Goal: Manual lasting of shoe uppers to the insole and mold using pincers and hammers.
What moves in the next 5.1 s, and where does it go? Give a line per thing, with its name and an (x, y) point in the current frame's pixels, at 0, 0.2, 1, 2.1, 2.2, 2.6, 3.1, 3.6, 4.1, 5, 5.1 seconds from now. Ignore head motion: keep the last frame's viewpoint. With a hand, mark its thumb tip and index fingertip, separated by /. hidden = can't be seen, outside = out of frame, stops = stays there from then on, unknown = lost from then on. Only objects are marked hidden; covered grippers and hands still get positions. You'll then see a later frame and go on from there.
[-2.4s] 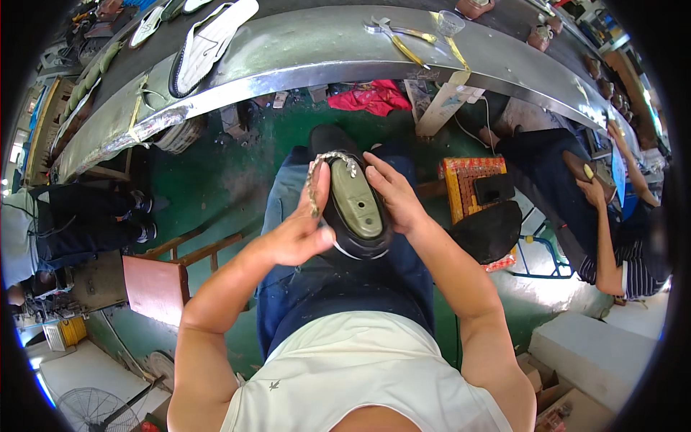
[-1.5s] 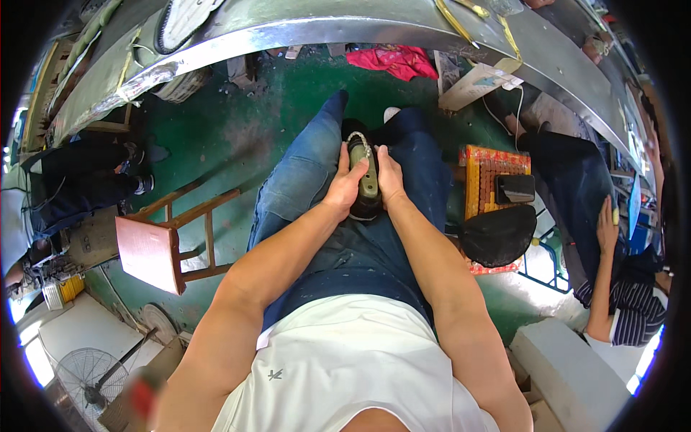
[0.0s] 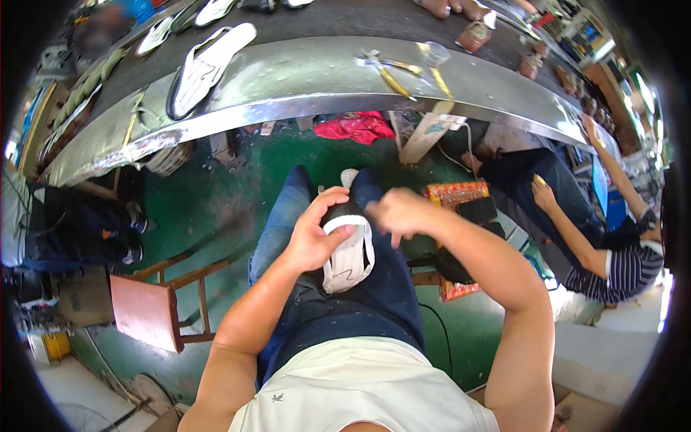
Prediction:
black loafer on green last: (347, 246) (345, 236) (352, 229) (351, 239) (349, 241) (348, 243) (356, 239) (358, 252) (364, 254) stops
yellow-handled lasting pincers: (389, 71) (389, 71) (378, 211) (375, 240) (374, 240) (390, 220) (427, 230) (390, 259) (380, 265) (386, 250) (391, 252)
left hand: (355, 231)/(352, 201) (347, 214)/(345, 188) (351, 190)/(355, 177) (355, 208)/(352, 189) (354, 208)/(350, 189) (353, 220)/(347, 190) (322, 261)/(301, 230) (333, 263)/(327, 258) (337, 254)/(335, 256) (348, 241)/(344, 243) (348, 243)/(344, 246)
right hand: (370, 205)/(384, 216) (387, 76)/(404, 57) (385, 235)/(377, 237) (377, 270)/(382, 256) (378, 268)/(382, 254) (391, 250)/(391, 252) (423, 258)/(420, 250) (394, 286)/(398, 280) (378, 283)/(377, 282) (385, 270)/(384, 275) (391, 275)/(395, 277)

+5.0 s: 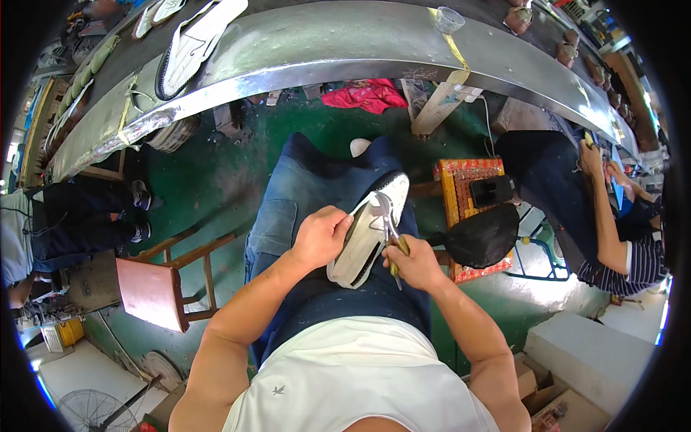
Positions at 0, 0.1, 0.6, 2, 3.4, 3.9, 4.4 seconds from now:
yellow-handled lasting pincers: (391, 232) (396, 235) (388, 230) (404, 238) (412, 243) (430, 230) (407, 213)
left hand: (350, 220)/(347, 222) (351, 222)/(347, 225) (352, 205)/(360, 207) (378, 215)/(376, 198) (390, 216)/(381, 206) (393, 212)/(380, 212) (390, 216)/(378, 214)
right hand: (390, 253)/(388, 257) (396, 259)/(400, 260) (395, 252)/(404, 245) (419, 255)/(420, 244) (418, 264)/(423, 256) (426, 246)/(428, 254) (409, 227)/(417, 232)

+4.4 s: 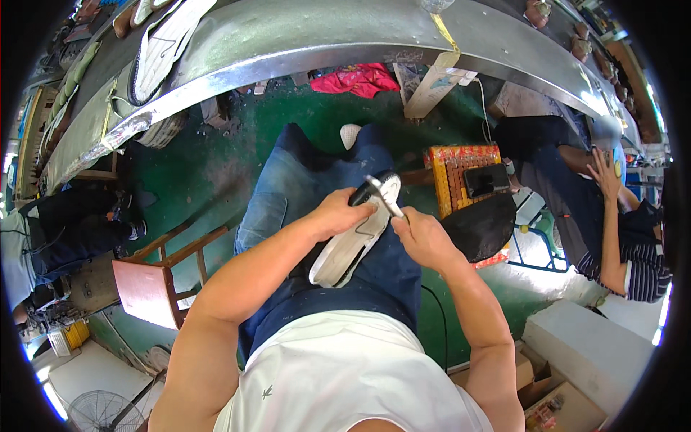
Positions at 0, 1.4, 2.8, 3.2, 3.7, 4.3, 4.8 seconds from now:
yellow-handled lasting pincers: (391, 204) (373, 258) (360, 279) (377, 283) (364, 257) (413, 218) (401, 211)
left hand: (373, 208)/(363, 205) (368, 206)/(364, 202) (349, 238)/(343, 200) (333, 256)/(328, 216) (335, 259)/(328, 211) (295, 196)/(331, 179) (348, 192)/(333, 200)
right hand: (393, 220)/(403, 224) (385, 276)/(389, 264) (385, 287)/(384, 283) (395, 295)/(398, 288) (368, 270)/(380, 266) (420, 198)/(392, 206) (389, 223)/(388, 220)

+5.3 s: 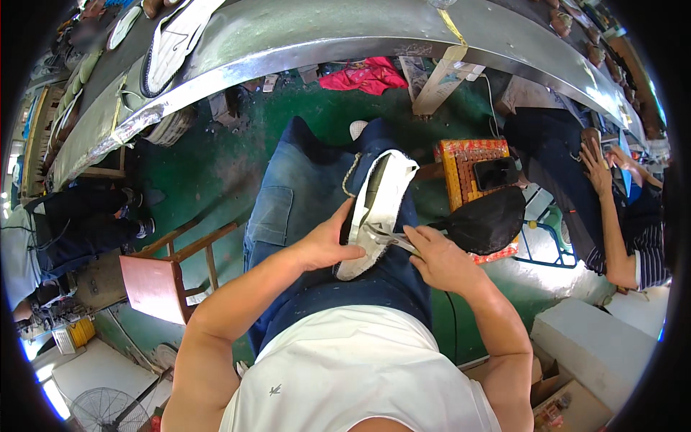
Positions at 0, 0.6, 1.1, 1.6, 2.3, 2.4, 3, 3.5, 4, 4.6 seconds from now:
black loafer on green last: (375, 214) (374, 216) (374, 209) (373, 209) (369, 209) (369, 208) (376, 210) (358, 207) stops
yellow-handled lasting pincers: (395, 241) (388, 240) (389, 240) (395, 213) (391, 220) (391, 223) (402, 223) (376, 205) (411, 207) (372, 176)
left hand: (357, 250)/(357, 198) (338, 207)/(351, 206) (347, 210)/(349, 200) (358, 218)/(358, 191) (354, 216)/(355, 191) (354, 217)/(355, 191) (363, 226)/(360, 192) (347, 216)/(337, 188) (360, 213)/(366, 186) (362, 219)/(369, 192)
right hand: (415, 258)/(411, 229) (400, 260)/(404, 250) (405, 262)/(404, 234) (402, 231)/(404, 215) (409, 229)/(404, 219) (403, 233)/(399, 221) (418, 244)/(415, 220) (383, 226)/(388, 216) (413, 226)/(414, 227) (384, 190)/(395, 192)

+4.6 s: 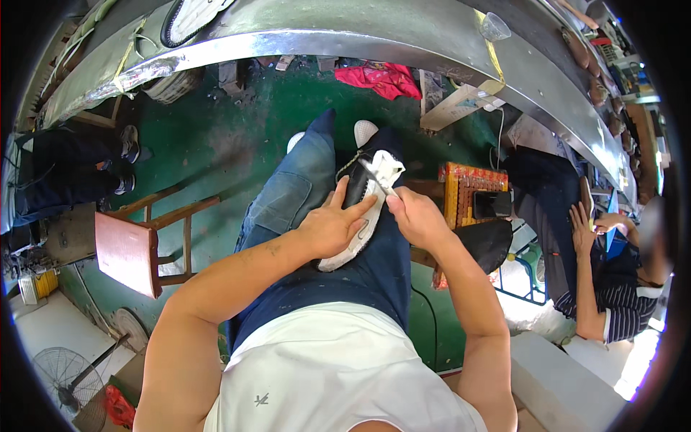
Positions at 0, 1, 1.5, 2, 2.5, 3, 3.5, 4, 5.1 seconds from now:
black loafer on green last: (362, 210) (361, 208) (360, 217) (356, 220) (355, 224) (354, 219) (379, 189) (361, 228) (371, 153)
yellow-handled lasting pincers: (380, 183) (375, 223) (395, 239) (406, 203) (399, 225) (400, 192) (377, 257) stops
left hand: (360, 223)/(372, 197) (354, 224)/(338, 190) (370, 215)/(353, 180) (386, 188)/(377, 165) (395, 197)/(382, 166) (393, 206)/(380, 164) (381, 219)/(371, 141) (348, 276)/(348, 187) (374, 267)/(334, 178)
right hand: (389, 199)/(397, 203) (380, 240)/(390, 245) (403, 269)/(412, 261) (426, 226)/(435, 208) (406, 240)/(410, 251) (407, 218)/(410, 220) (397, 277)/(412, 233) (370, 268)/(383, 217) (395, 209)/(402, 140)

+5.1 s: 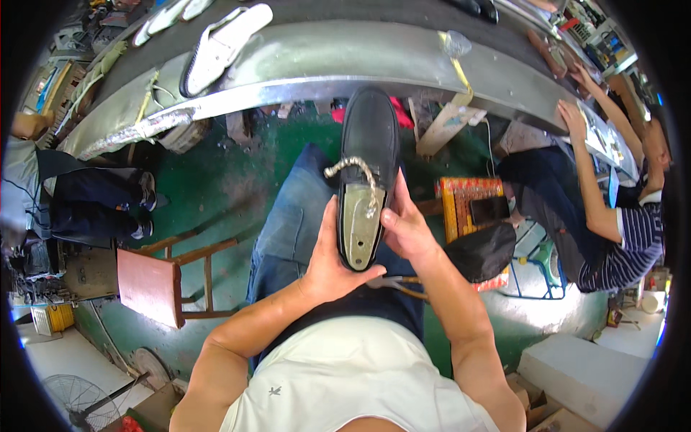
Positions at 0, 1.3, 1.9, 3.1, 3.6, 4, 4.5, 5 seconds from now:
black loafer on green last: (366, 178) (374, 3) (374, 3) (374, 3) (374, 3) (374, 3) (374, 3) hidden
yellow-handled lasting pincers: (395, 285) (395, 285) (395, 285) (395, 285) (395, 285) (367, 286) (412, 275) (412, 279)
black loafer on green last: (222, 49) (222, 49) (333, 45) (384, 73) (373, 54) (383, 50) (319, 225) (337, 260)
pair of brown shoes with white insoles: hidden outside outside outside (210, 49) (199, 61) stops
left hand: (379, 272)/(334, 197) (295, 4)/outside (300, 64)/(295, 42) outside (183, 77)/(175, 79) (341, 67)/(324, 39) (284, 245)/(277, 215) (345, 267)/(338, 225)
right hand: (385, 212)/(388, 160) (405, 207)/(415, 201) (390, 155)/(398, 131) (372, 111)/(379, 96) (366, 109)/(373, 83) (368, 275)/(380, 254) (390, 279)/(399, 269) (410, 272)/(412, 268)

